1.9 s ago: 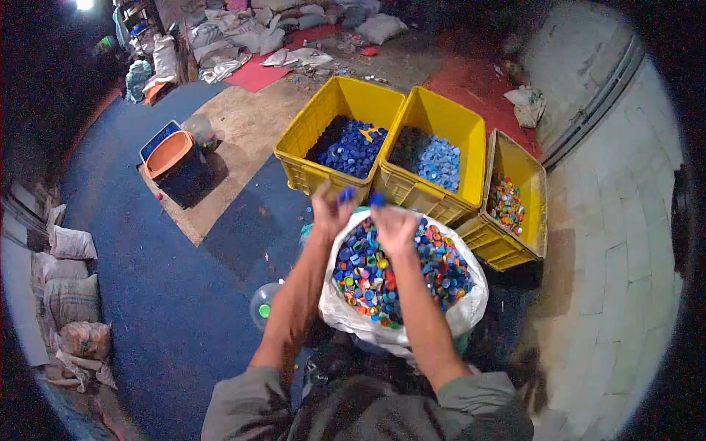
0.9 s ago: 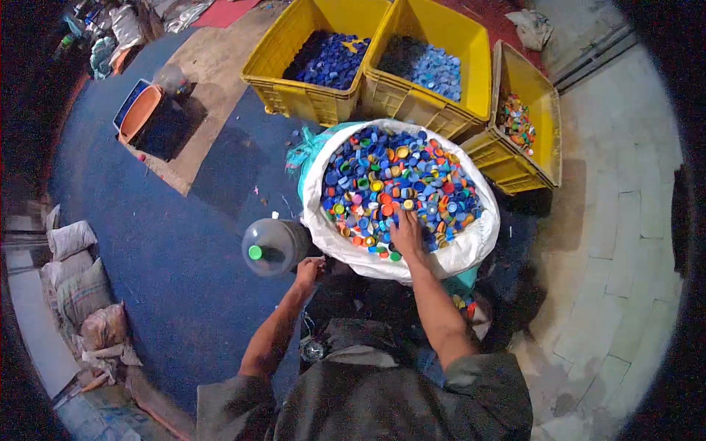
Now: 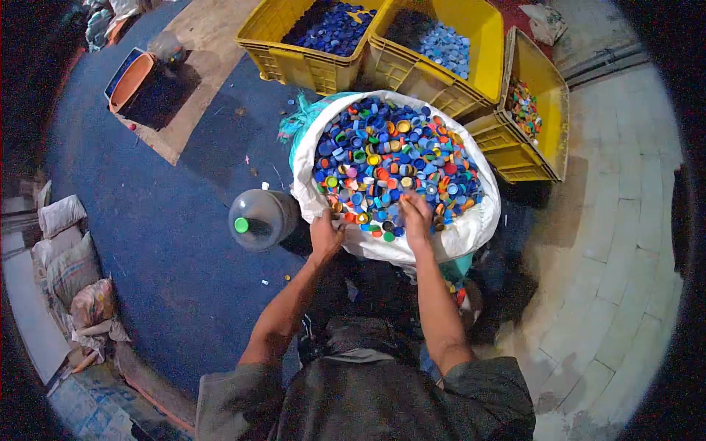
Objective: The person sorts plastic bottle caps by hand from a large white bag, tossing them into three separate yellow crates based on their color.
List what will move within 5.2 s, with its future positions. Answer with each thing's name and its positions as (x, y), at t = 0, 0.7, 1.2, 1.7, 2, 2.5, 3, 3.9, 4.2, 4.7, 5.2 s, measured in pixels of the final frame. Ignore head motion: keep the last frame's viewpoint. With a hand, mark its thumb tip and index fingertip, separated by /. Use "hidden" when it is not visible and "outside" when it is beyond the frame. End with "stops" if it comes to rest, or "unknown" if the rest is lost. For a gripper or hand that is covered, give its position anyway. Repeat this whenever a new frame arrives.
handful of orange caps: hidden (401, 265) hidden hidden hidden (407, 251) (419, 246) (452, 257) (592, 171) hidden hidden
handful of orange caps: hidden hidden hidden hidden hidden hidden hidden (455, 230) (587, 140) hidden hidden
left hand: (342, 226)/(333, 214) (350, 219)/(343, 208) (321, 228)/(323, 228) (328, 224)/(332, 227) (340, 225)/(337, 217) (355, 217)/(349, 209) (365, 216)/(357, 218) (459, 209)/(460, 219) (590, 127)/(582, 142) (380, 170)/(375, 179) (324, 234)/(327, 238)
right hand: (406, 201)/(405, 193) (401, 249)/(401, 249) (375, 237)/(386, 225) (381, 231)/(380, 220) (385, 224)/(393, 213) (407, 237)/(409, 231) (419, 232)/(416, 227) (461, 252)/(454, 250) (593, 200)/(592, 186) (493, 233)/(487, 224) (420, 230)/(424, 218)

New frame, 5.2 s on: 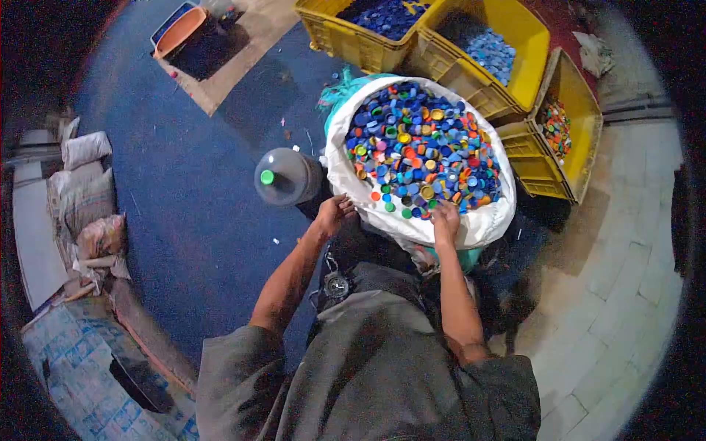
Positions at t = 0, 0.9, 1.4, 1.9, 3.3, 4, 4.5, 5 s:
handful of light blue caps: hidden hidden hidden (401, 171) hidden (436, 219) (439, 230) (458, 235)
handful of light blue caps: hidden hidden hidden hidden (344, 207) hidden hidden (413, 206)
left hand: (344, 195)/(346, 199) (335, 189)/(330, 195) (337, 195)/(341, 195) (361, 193)/(355, 187) (341, 200)/(346, 199) (398, 199)/(395, 185) (405, 196)/(401, 183) (416, 191)/(425, 198)
right hand: (434, 210)/(440, 201) (386, 182)/(391, 171) (378, 175)/(378, 155) (408, 166)/(410, 159) (385, 200)/(392, 193) (439, 220)/(440, 212) (442, 231)/(442, 225) (466, 232)/(461, 223)

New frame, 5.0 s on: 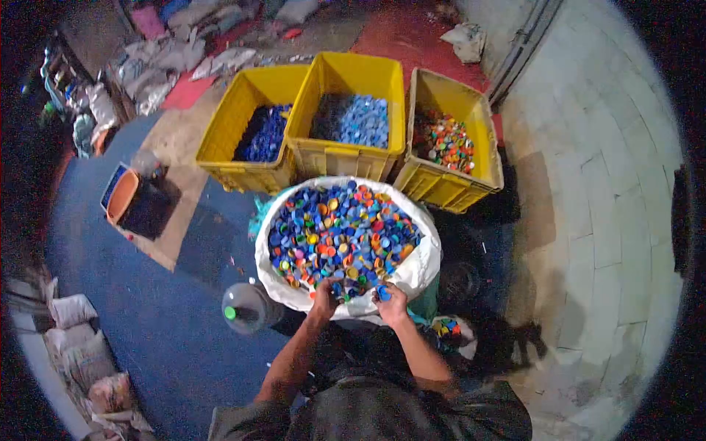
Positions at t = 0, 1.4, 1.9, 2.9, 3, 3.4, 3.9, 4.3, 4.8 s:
handful of dark blue caps: hidden hidden hidden (359, 287) (366, 292) (376, 300) (372, 289) (369, 281) (365, 271)
handful of dark blue caps: hidden hidden hidden hidden hidden hidden (321, 286) (317, 301) hidden
left hand: (330, 278)/(342, 279) (321, 291)/(323, 294) (331, 304)/(329, 304) (327, 297)/(320, 295) (326, 296)/(318, 289) (327, 293)/(324, 278) (326, 287)/(318, 279) (306, 295)/(318, 291) (308, 286)/(309, 288)
right hand: (388, 288)/(381, 282) (395, 282)/(401, 271) (356, 293)/(358, 286) (358, 289)/(360, 284) (370, 294)/(367, 285) (380, 294)/(379, 294) (363, 287)/(368, 282) (366, 274)/(367, 265) (364, 274)/(368, 270)

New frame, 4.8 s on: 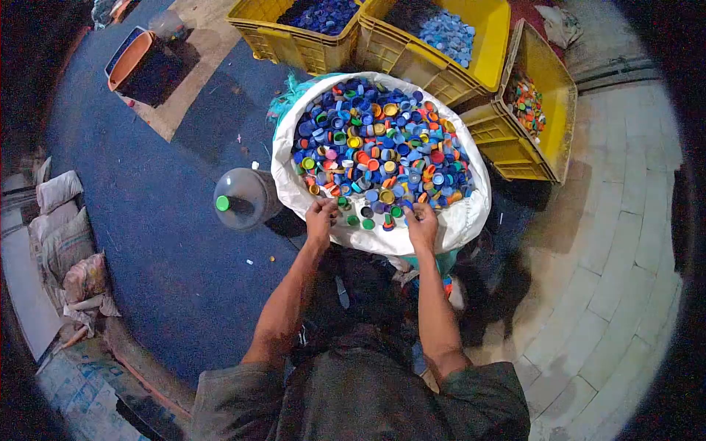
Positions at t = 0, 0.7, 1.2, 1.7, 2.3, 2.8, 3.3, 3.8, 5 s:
handful of dark blue caps: (408, 206) (407, 231) (400, 231) (374, 207) hidden hidden hidden hidden hidden
left hand: (334, 201)/(334, 203) (341, 188)/(337, 174) (345, 189)/(341, 180) (308, 165)/(319, 165) (292, 78)/(289, 81) (289, 188)/(278, 187) (283, 188)/(285, 189) (280, 181)/(281, 182) (281, 181)/(286, 184)
right hand: (407, 210)/(412, 206) (408, 220)/(409, 213) (400, 218)/(400, 212) (378, 193)/(375, 192) (418, 91)/(420, 86) (443, 103)/(447, 100) (440, 123)/(438, 115) (478, 147)/(475, 142) (399, 78)/(413, 84)

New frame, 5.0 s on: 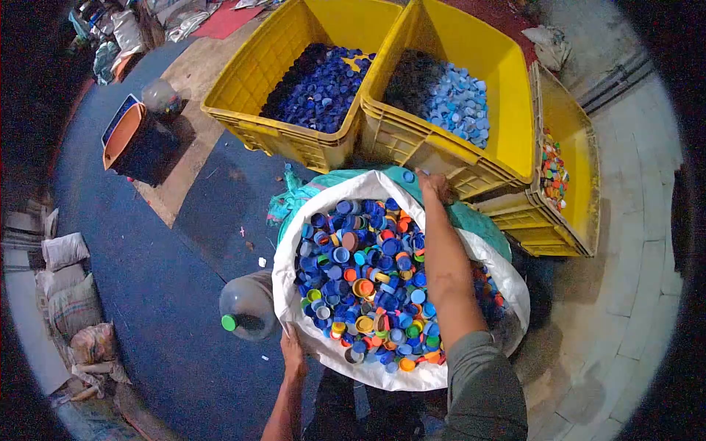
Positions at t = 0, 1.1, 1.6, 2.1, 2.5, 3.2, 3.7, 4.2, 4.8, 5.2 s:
white sack of mixed bottle caps: (388, 281) (402, 285) (405, 278) stops
handful of pale blue caps: hidden (404, 203) (430, 311) (429, 379) (435, 393) hidden hidden hidden (427, 382) (451, 400)
handful of pale blue caps: hidden hidden hidden hidden hidden hidden (319, 396) (310, 410) hidden hidden
left hand: (289, 324)/(296, 321) (294, 323)/(300, 319) (323, 333)/(292, 321) (422, 362)/(433, 355) (423, 381)/(431, 375) (327, 367)/(332, 372) (317, 384)/(323, 385) (307, 398)/(312, 398) (368, 372)/(372, 370) (402, 342)/(391, 347)
right hand: (416, 172)/(431, 175) (397, 214)/(408, 204) (440, 319)/(425, 298) (425, 386)/(445, 354) (434, 395)/(456, 365) (448, 365)/(454, 359) (369, 368)/(369, 354) (374, 368)/(361, 355) (434, 385)/(437, 368) (470, 396)/(461, 387)

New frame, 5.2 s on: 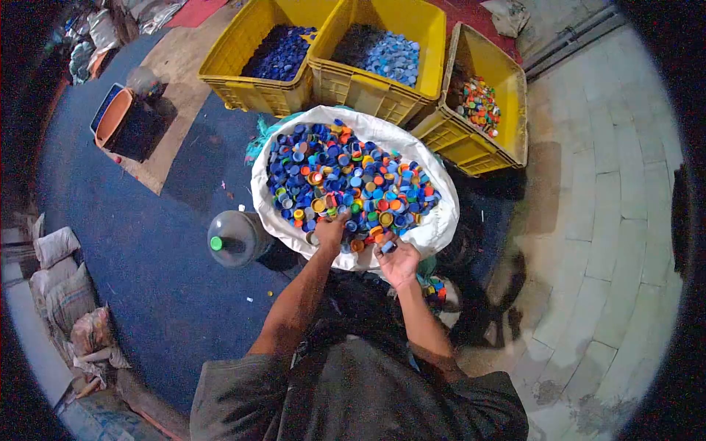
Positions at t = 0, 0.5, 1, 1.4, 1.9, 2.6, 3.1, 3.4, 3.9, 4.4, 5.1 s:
handful of pale blue caps: (387, 247) (385, 250) (381, 231) (386, 239) (430, 106) hidden hidden hidden hidden hidden hidden
handful of pale blue caps: hidden hidden (364, 230) (347, 235) (393, 82) hidden hidden hidden hidden hidden hidden
gray bottle cap: hidden hidden hidden hidden hidden hidden hidden (316, 235) (332, 231) (346, 257) hidden
left hand: (346, 212)/(340, 221) (346, 207)/(340, 219) (380, 238)/(367, 225) (354, 222)/(358, 222) (382, 60)/(392, 67) (265, 236)/(265, 243) (264, 263)/(264, 267) (260, 251)/(260, 254) (272, 233)/(267, 229) (285, 214)/(276, 203) (280, 206)/(277, 198)
right hand: (402, 241)/(393, 235) (396, 242)/(391, 239) (392, 218)/(378, 219) (391, 220)/(384, 218) (465, 123)/(452, 132) (332, 253)/(334, 248) (316, 246)/(314, 231) (311, 238)/(317, 225) (340, 216)/(333, 212) (356, 242)/(351, 242) (343, 239)/(349, 236)

